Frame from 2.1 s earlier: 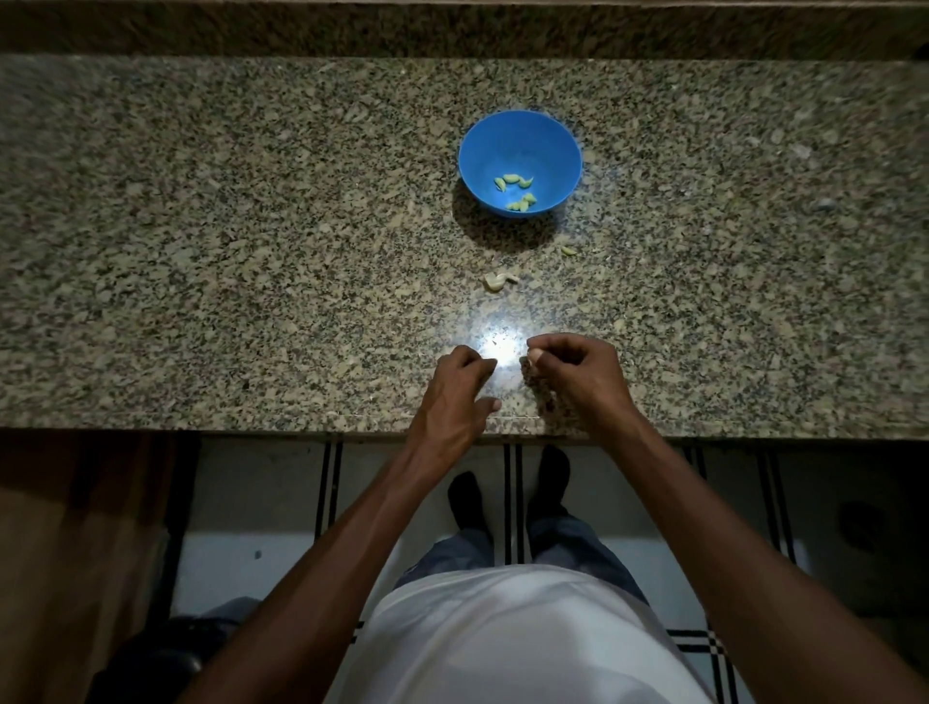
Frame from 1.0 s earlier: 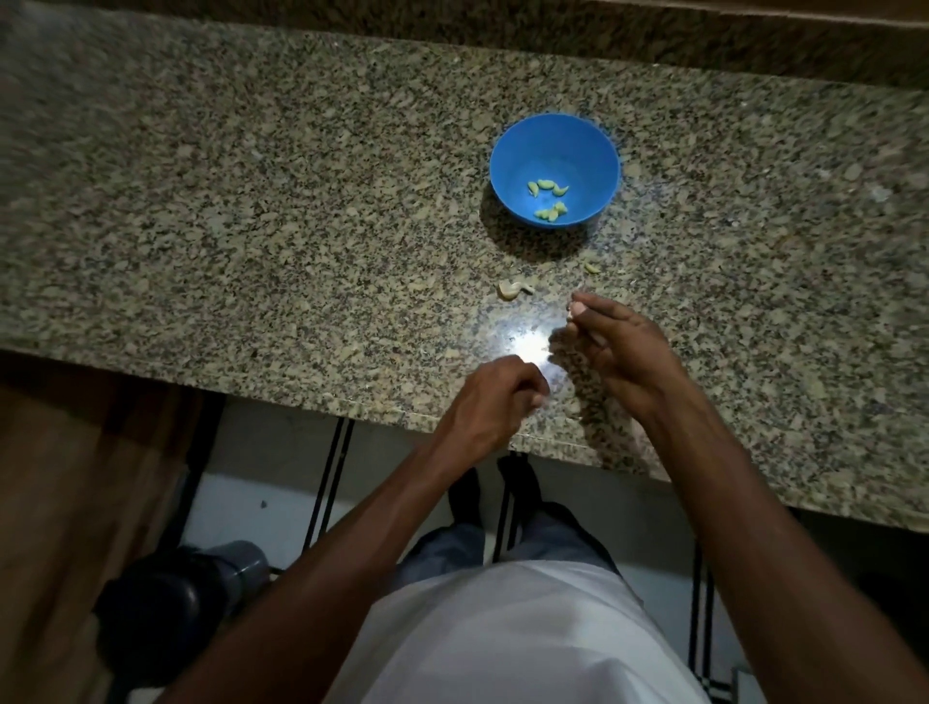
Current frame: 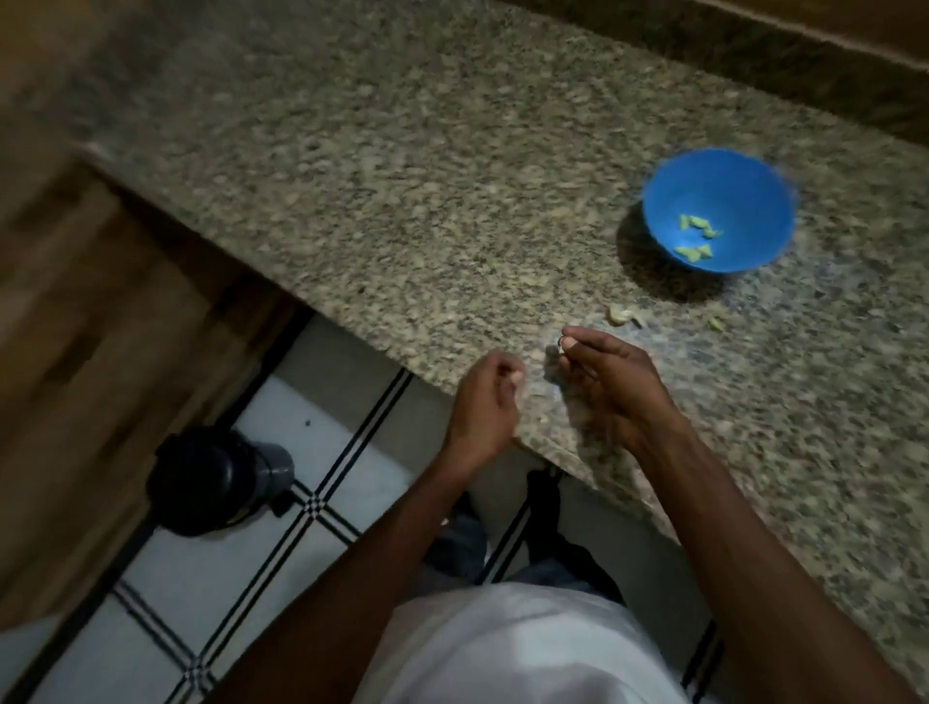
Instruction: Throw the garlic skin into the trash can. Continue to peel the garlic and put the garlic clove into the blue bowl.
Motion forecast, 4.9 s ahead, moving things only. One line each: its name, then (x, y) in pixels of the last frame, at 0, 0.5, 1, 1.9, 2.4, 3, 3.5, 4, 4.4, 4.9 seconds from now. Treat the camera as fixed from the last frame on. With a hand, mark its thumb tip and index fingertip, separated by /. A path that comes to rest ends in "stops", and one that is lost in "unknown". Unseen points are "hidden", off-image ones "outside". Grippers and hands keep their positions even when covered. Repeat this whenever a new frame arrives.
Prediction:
bits of garlic skin: (562, 344) (150, 466) outside (85, 533) hidden hidden hidden hidden hidden hidden
left hand: (506, 377)/(516, 376) (107, 499)/(102, 495) outside (98, 560)/(91, 554) (168, 503)/(169, 501) (164, 498)/(185, 491) (148, 485)/(167, 483) (144, 482)/(155, 476) (149, 431)/(160, 425) (440, 391)/(447, 401)
right hand: (562, 348)/(561, 337) (151, 467)/(141, 462) outside (90, 531)/(84, 526) (188, 482)/(173, 487) (180, 484)/(176, 485) (159, 480)/(177, 466) (174, 443)/(193, 444) (194, 432)/(204, 426) (522, 476)/(517, 460)

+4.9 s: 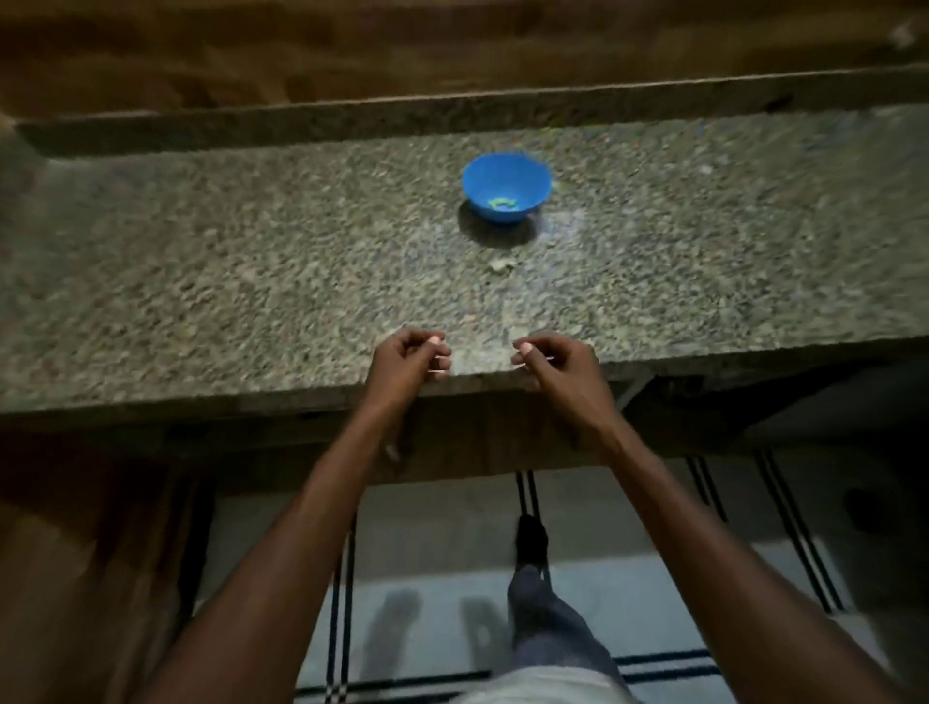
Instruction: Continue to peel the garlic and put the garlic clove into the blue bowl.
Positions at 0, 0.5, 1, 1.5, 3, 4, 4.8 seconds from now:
peeled garlic clove: hidden (555, 233) (569, 237) (582, 242) (503, 185) stops
left hand: (433, 343)/(443, 343) (469, 267)/(469, 269) (458, 249)/(462, 249) (465, 251)/(468, 247) (503, 266)/(496, 265) (512, 261)/(507, 262) (515, 257)/(504, 259)
right hand: (525, 346)/(515, 344) (562, 252)/(557, 244) (558, 258)/(551, 255) (580, 239)/(578, 237) (553, 172)/(548, 175) (515, 260)/(510, 268) (509, 271)/(507, 271)

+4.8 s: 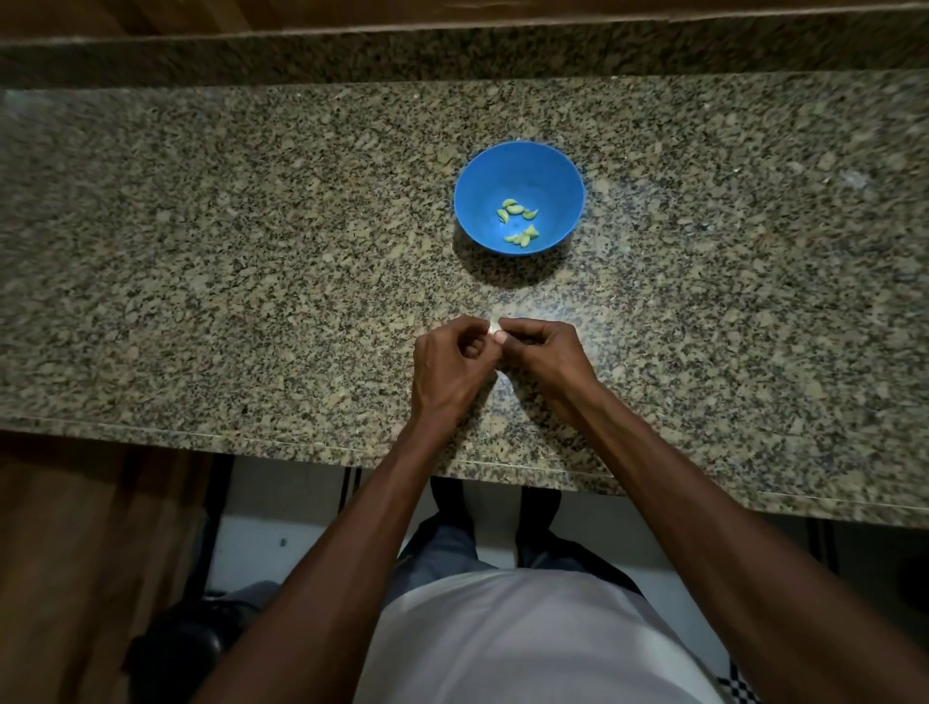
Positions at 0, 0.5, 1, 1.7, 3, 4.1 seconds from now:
small cluster of unpeeled garlic: (493, 329) (498, 330) (498, 329) (491, 332) (510, 342) (483, 321)
left hand: (500, 330)/(488, 324) (500, 336)/(490, 320) (502, 330)/(498, 327) (493, 340)/(484, 333) (511, 342)/(491, 323) (491, 364)/(449, 310)
right hand: (495, 337)/(498, 327) (497, 342)/(499, 331) (494, 341)/(498, 334) (488, 343)/(492, 329) (511, 344)/(516, 341) (510, 346)/(516, 346)

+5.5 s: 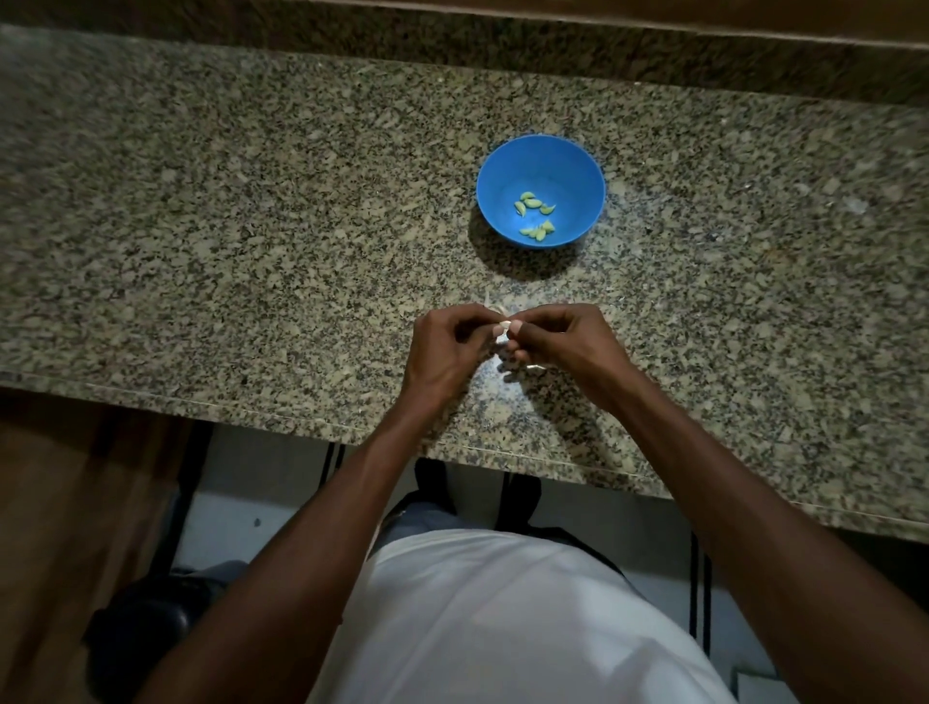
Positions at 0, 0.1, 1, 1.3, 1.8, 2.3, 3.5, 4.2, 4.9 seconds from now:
left hand: (494, 329)/(499, 317) (494, 329)/(498, 319) (495, 331)/(496, 325) (492, 327)/(491, 327) (497, 333)/(494, 339) (494, 333)/(495, 318) (498, 338)/(492, 343) (512, 329)/(508, 339) (495, 336)/(483, 346)

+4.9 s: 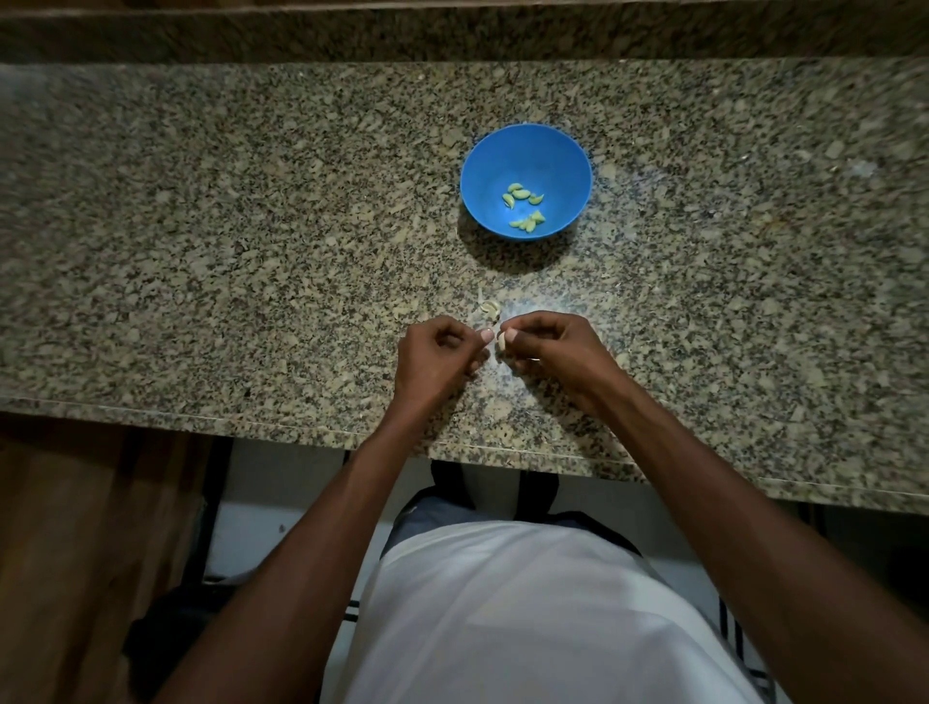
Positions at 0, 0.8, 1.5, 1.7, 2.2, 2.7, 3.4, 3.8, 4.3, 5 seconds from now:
single garlic clove: (502, 341) (498, 332) (502, 336) (502, 340) (498, 334) (500, 339) (499, 314) (501, 322) (503, 326) (495, 325)
left hand: (488, 332)/(478, 344) (494, 327)/(488, 327) (489, 344)/(497, 338) (489, 348)/(497, 343) (488, 343)/(496, 342) (487, 357)/(497, 351) (490, 316)/(502, 326) (488, 347)/(500, 339) (495, 351)/(506, 344) (490, 327)/(500, 343)
right hand: (508, 337)/(505, 335) (499, 331)/(503, 332) (517, 328)/(507, 329) (518, 337)/(506, 336) (517, 329)/(504, 335) (512, 344)/(504, 343) (502, 325)/(500, 305) (504, 335)/(505, 303) (506, 340)/(506, 319) (498, 331)/(502, 319)

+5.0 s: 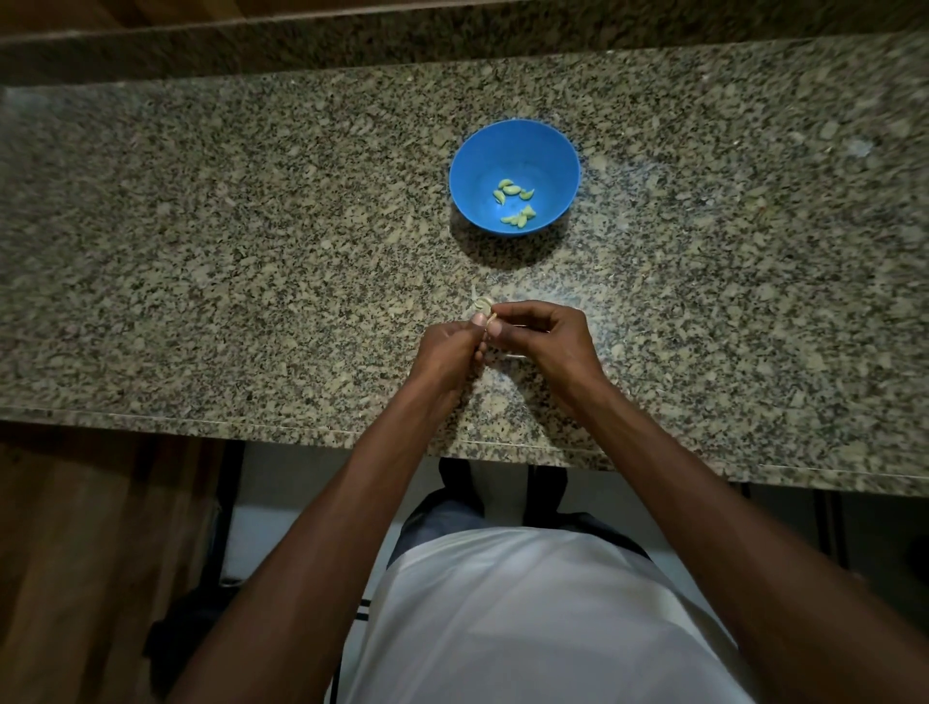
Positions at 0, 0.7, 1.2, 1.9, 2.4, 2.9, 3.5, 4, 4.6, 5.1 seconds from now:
single garlic clove: (488, 321) (493, 327) (503, 323) (504, 318) (503, 316) (506, 313) (509, 314) (553, 312) (568, 275) (568, 275)
left hand: (483, 323)/(494, 338) (482, 336)/(495, 339) (500, 331)/(497, 321) (506, 321)/(499, 322) (511, 313)/(499, 313) (509, 311)/(500, 314) (487, 317)/(490, 326) (477, 340)/(459, 339) (444, 331)/(435, 315) (431, 349)/(426, 336)
right hand: (490, 326)/(495, 314) (498, 330)/(500, 320) (509, 326)/(506, 317) (510, 321)/(511, 315) (509, 324)/(509, 316) (510, 320)/(511, 311) (520, 317)/(515, 309) (559, 313)/(554, 309) (535, 313)/(528, 304) (483, 349)/(477, 362)

